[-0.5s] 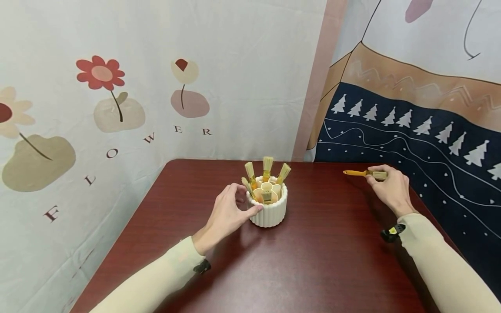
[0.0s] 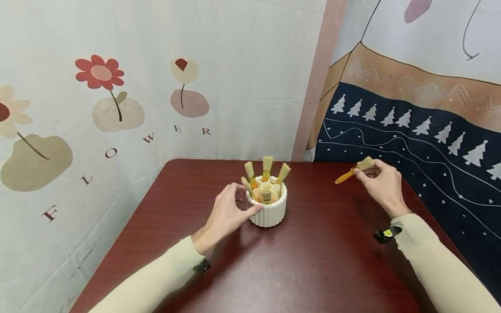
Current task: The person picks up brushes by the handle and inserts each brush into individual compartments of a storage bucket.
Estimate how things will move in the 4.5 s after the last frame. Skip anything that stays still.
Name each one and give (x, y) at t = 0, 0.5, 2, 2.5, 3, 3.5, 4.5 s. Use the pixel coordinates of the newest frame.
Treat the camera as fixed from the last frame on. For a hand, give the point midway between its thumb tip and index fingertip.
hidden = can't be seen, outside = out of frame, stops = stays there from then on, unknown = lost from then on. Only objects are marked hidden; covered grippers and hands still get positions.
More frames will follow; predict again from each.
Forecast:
small brush with orange handle: (354, 171) (340, 169) (307, 177) (296, 180) (286, 186) (282, 190) (281, 192)
right hand: (352, 168) (338, 168) (305, 178) (292, 183) (280, 189) (277, 194) (278, 194)

